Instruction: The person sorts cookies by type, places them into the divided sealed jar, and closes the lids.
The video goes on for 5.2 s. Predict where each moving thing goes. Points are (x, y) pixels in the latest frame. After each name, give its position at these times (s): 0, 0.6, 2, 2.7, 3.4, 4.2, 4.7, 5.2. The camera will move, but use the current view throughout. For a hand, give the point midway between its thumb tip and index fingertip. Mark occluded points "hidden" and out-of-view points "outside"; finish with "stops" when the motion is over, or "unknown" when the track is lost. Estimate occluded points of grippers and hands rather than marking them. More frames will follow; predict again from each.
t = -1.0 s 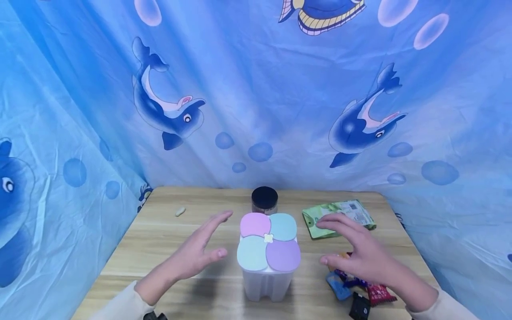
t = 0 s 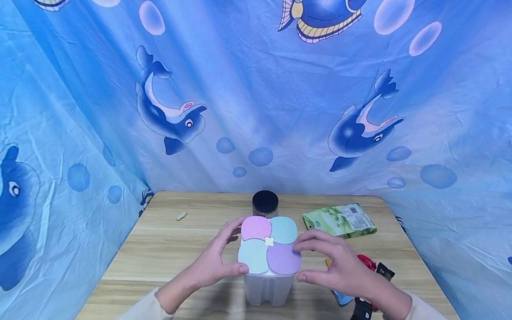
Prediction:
purple flip lid of the divided jar: (284, 259) (284, 259) (283, 238) stops
left hand: (242, 243) (242, 243) (244, 239) (272, 249) stops
right hand: (291, 265) (292, 264) (287, 230) (288, 230) (346, 241) (360, 268) (362, 258) (362, 260)

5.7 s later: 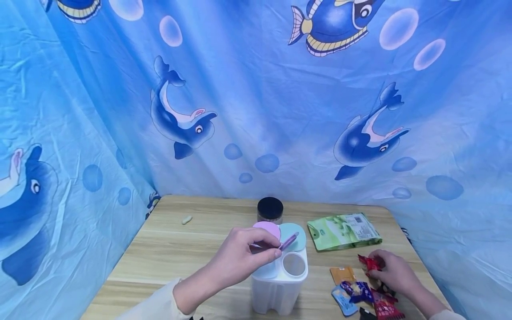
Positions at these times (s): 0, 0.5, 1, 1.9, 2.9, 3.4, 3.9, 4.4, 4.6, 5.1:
bright red cookie packet: (370, 264) (368, 253) (346, 240) (317, 246) (294, 256) (294, 257) (296, 257) (294, 257) (292, 260) (291, 263)
right hand: (368, 268) (364, 256) (348, 242) (315, 242) (293, 265) (292, 269) (293, 263) (291, 258) (289, 264) (287, 269)

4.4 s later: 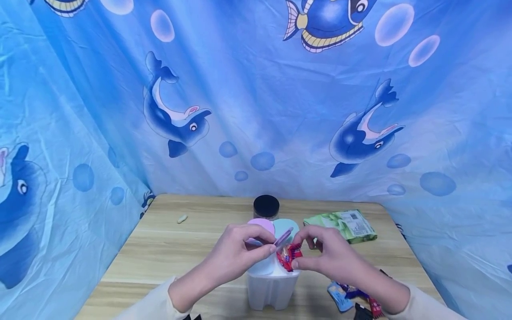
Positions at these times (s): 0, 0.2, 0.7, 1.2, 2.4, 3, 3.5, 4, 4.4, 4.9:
purple cookie packet: (354, 292) (354, 292) (354, 292) (354, 292) (353, 287) (352, 287) (352, 284) (349, 256) (328, 252) (310, 249)
right hand: (288, 257) (286, 263) (283, 268) (305, 253) (361, 291) (357, 292) (356, 286) (349, 255) (330, 247) (310, 253)

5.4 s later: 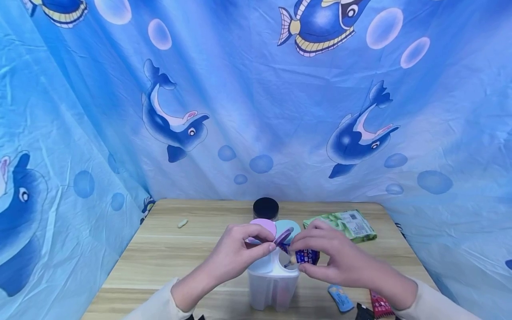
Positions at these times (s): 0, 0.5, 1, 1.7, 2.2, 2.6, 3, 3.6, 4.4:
purple cookie packet: (301, 255) (297, 260) (292, 258) (288, 260) (287, 263) stops
right hand: (291, 263) (285, 267) (295, 255) (286, 264) (287, 271) (315, 255) (350, 264) (374, 295) (371, 299)

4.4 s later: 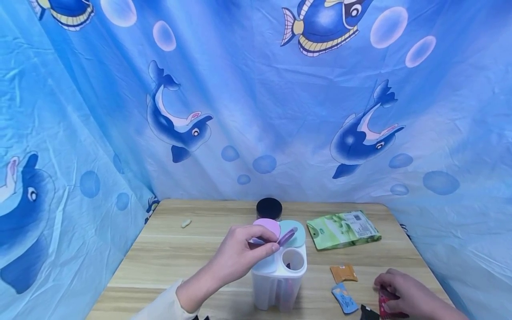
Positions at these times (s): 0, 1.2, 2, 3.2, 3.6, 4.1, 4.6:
dark red cookie packet: (388, 303) (384, 295) (339, 245) (293, 251) (293, 254) (292, 255) (291, 258)
right hand: (376, 302) (372, 291) (335, 239) (292, 259) (291, 261) stops

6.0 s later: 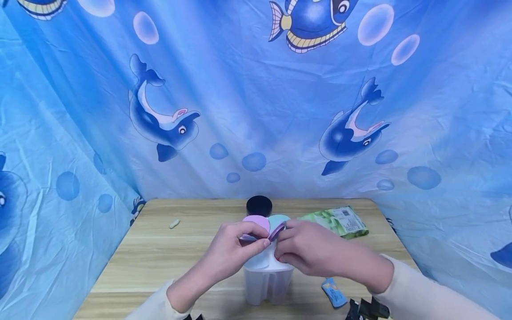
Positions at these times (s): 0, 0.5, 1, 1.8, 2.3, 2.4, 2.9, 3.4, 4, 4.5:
purple flip lid of the divided jar: (277, 231) (277, 231) (276, 232) (281, 244) (282, 252) stops
left hand: (266, 243) (266, 243) (265, 244) (247, 232) (241, 236) (241, 236) (241, 236) (241, 235) (236, 230) (232, 228)
right hand: (274, 262) (281, 260) (286, 231) (291, 244) (295, 258) (294, 258) (287, 236) (284, 235) (292, 237) (300, 276)

